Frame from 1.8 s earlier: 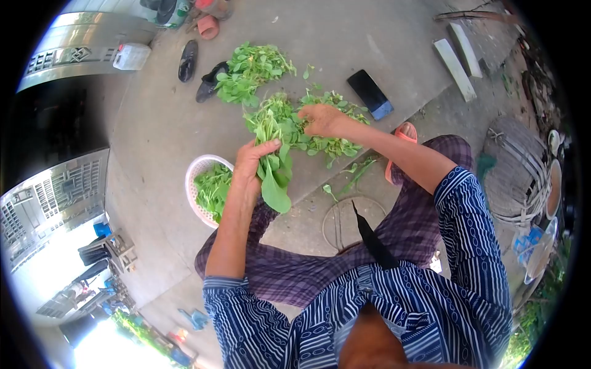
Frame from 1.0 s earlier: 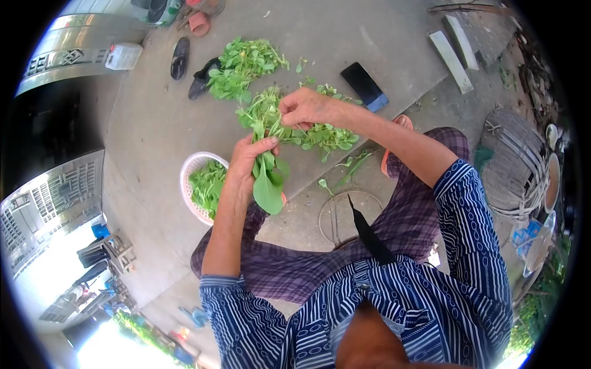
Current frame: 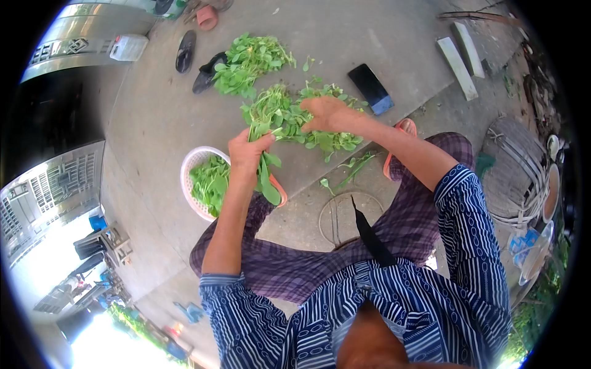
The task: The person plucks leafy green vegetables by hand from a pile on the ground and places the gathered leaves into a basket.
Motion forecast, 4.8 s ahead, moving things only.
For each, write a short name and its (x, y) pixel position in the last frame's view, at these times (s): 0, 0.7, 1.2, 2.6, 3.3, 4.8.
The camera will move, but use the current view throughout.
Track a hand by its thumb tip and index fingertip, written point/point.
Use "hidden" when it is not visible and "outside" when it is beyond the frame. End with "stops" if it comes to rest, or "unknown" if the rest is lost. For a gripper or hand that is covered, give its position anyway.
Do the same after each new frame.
bunch of leafy greens: (264, 157) (272, 138) (272, 142) (266, 158) (276, 161) (274, 158)
left hand: (273, 137)/(269, 132) (284, 140)/(276, 134) (284, 141)/(278, 134) (281, 151)/(277, 139) (294, 161)/(292, 143) (288, 159)/(289, 146)
right hand: (307, 119)/(312, 114) (287, 133)/(292, 125) (286, 131)/(292, 130) (298, 113)/(299, 114) (292, 147)/(290, 136) (288, 129)/(288, 125)

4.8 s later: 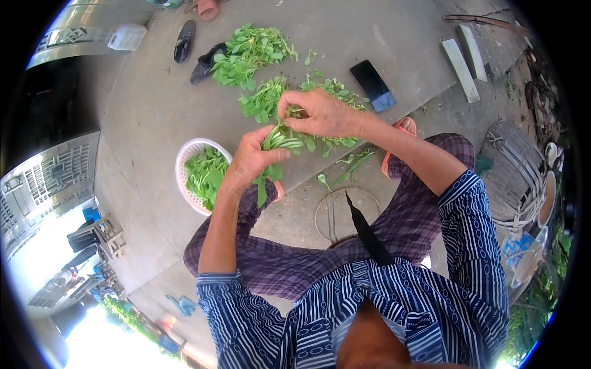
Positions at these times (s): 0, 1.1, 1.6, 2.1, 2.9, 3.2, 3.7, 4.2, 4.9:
bunch of leafy greens: (274, 152) (273, 148) (255, 155) (250, 156) (230, 144) (243, 142) (175, 172) (200, 168) (200, 168)
left hand: (290, 154)/(290, 140) (280, 156)/(282, 146) (269, 137)/(267, 132) (249, 125)/(254, 117) (213, 117)/(222, 104) (225, 118)/(227, 111) (181, 164)/(167, 157) (204, 118)/(207, 119) (251, 89)/(252, 85)
right hand: (291, 122)/(291, 118) (292, 134)/(292, 136) (312, 109)/(313, 102) (301, 105)/(303, 104) (277, 155)/(277, 155) (283, 131)/(286, 136) (292, 127)/(294, 131) (295, 126)/(298, 129) (306, 121)/(305, 121)

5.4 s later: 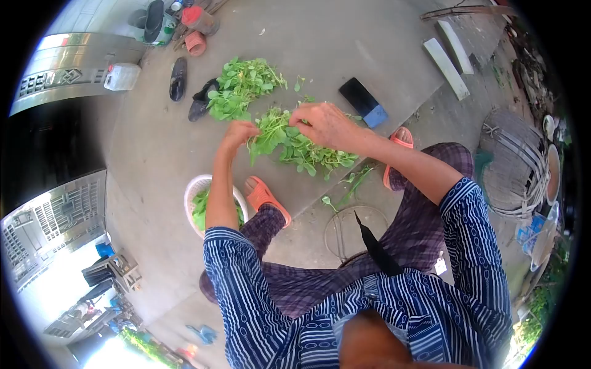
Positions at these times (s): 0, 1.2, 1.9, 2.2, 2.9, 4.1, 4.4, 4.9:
small bunch of green leaves: (262, 140) (253, 157) (268, 136) (273, 138) (289, 152) stops
left hand: (258, 130)/(259, 130) (272, 137)/(272, 138) (286, 130)/(286, 126) (270, 120)/(271, 120) (286, 121)/(290, 125) (294, 130)/(293, 129) stops
right hand: (302, 126)/(301, 125) (312, 142)/(319, 136) (324, 150)/(324, 146) (308, 123)/(312, 121) (298, 125)/(304, 122) (299, 124)/(301, 125) (301, 129)/(301, 124) (299, 131)/(303, 125)

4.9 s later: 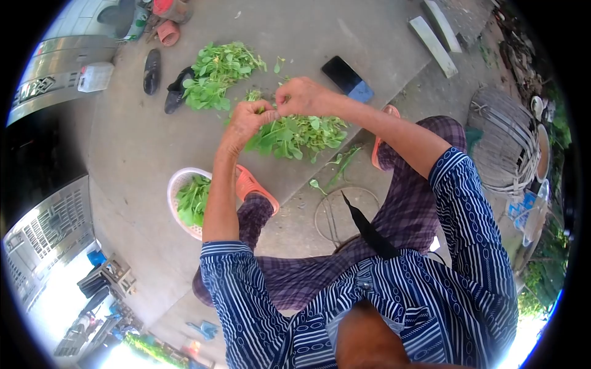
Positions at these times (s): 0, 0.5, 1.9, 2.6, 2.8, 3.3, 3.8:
small bunch of green leaves: (268, 134) (257, 140) (257, 140) (279, 143) (278, 141) (284, 146) (299, 136)
left hand: (278, 115)/(275, 116) (270, 113)/(269, 118) (276, 120)/(274, 120) (287, 142)/(284, 138) (285, 138)/(280, 136) (282, 137)/(278, 136) (280, 126)/(277, 120)
right hand: (282, 112)/(285, 106) (294, 73)/(297, 82) (278, 117)/(288, 113) (289, 109)/(282, 100) (289, 109)/(284, 101) (287, 124)/(290, 123) (289, 125)/(292, 121)

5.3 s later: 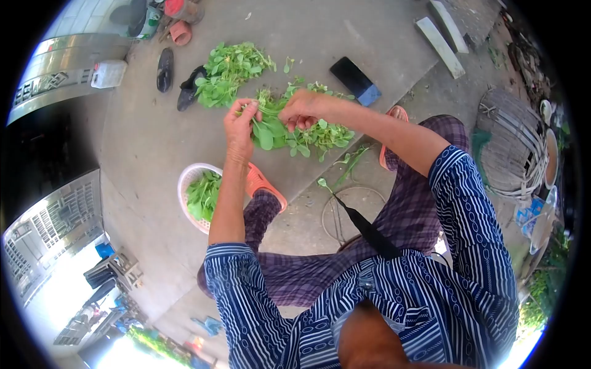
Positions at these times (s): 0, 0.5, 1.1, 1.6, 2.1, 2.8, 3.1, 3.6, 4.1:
small bunch of green leaves: (266, 127) (254, 126) (257, 124) (212, 193) (204, 193) (204, 193) (204, 193) hidden hidden
small pile of leafy seedlings: (268, 103) (268, 103) (268, 103) (268, 103) (248, 105) (235, 107) (242, 105) stops
left hand: (257, 103)/(256, 103) (236, 108)/(236, 110) (242, 100)/(241, 99) (204, 186)/(202, 190) (252, 116)/(246, 107) (259, 131)/(263, 121) (257, 131)/(256, 127) (246, 105)/(239, 103) (242, 106)/(242, 107)
right hand: (279, 120)/(286, 125) (280, 113)/(283, 118) (279, 120)/(279, 123) (294, 102)/(296, 101) (291, 115)/(296, 116) (300, 122)/(305, 120) (307, 125)/(309, 122) (308, 128)/(309, 126) (313, 132)/(313, 129)

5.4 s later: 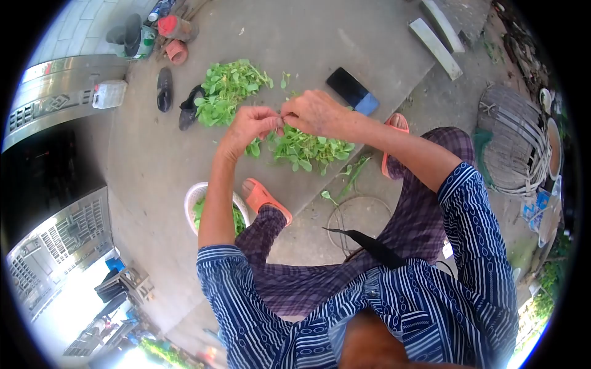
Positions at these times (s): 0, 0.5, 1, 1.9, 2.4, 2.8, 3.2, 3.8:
thin leafy sprigs: (263, 137) (261, 129) (271, 117) (241, 139) (242, 142) (247, 145) (272, 149) (276, 155)
left hand: (279, 121)/(281, 124) (260, 109)/(264, 108) (266, 105)/(269, 103) (254, 122)/(251, 120) (240, 128)/(241, 130) (244, 127)/(245, 127) (271, 131)/(274, 128) (280, 143)/(281, 142)
right hand: (290, 118)/(291, 116) (291, 121)/(293, 122) (286, 117)/(285, 124) (308, 150)/(309, 145) (308, 148)/(308, 144) (299, 126)/(297, 122) (285, 127)/(289, 124) (284, 144)/(290, 139)

